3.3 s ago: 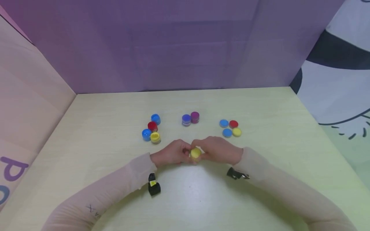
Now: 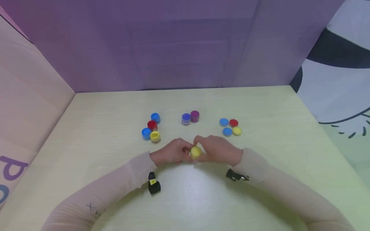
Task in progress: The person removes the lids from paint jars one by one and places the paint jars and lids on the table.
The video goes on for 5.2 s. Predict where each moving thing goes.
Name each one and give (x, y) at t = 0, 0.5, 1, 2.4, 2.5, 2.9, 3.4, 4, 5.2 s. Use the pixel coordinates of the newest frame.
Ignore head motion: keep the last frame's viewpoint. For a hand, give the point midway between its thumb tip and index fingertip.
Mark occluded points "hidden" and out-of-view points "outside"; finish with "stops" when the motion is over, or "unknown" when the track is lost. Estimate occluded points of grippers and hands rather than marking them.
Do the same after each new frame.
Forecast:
yellow paint jar: (195, 155) (195, 155) (195, 155) (176, 150) (173, 150) (164, 150) (153, 148) (150, 148) (150, 147)
yellow lid: (196, 151) (196, 151) (195, 150) (214, 144) (216, 143) (225, 142) (232, 140) (233, 139) hidden
left hand: (198, 158) (199, 157) (199, 158) (180, 152) (177, 151) (168, 152) (158, 150) (154, 149) (154, 149)
right hand: (196, 155) (197, 154) (197, 152) (216, 146) (218, 146) (227, 143) (233, 141) (234, 141) (204, 123)

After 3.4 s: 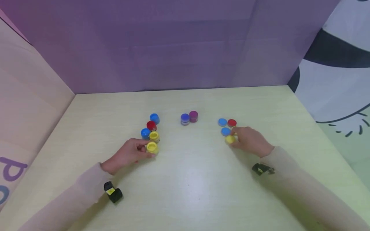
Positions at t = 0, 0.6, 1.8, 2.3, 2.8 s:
left hand: (157, 150) (153, 149) (153, 149) (153, 149) (150, 145)
right hand: (231, 140) (232, 140) (203, 123) (197, 118) (194, 117)

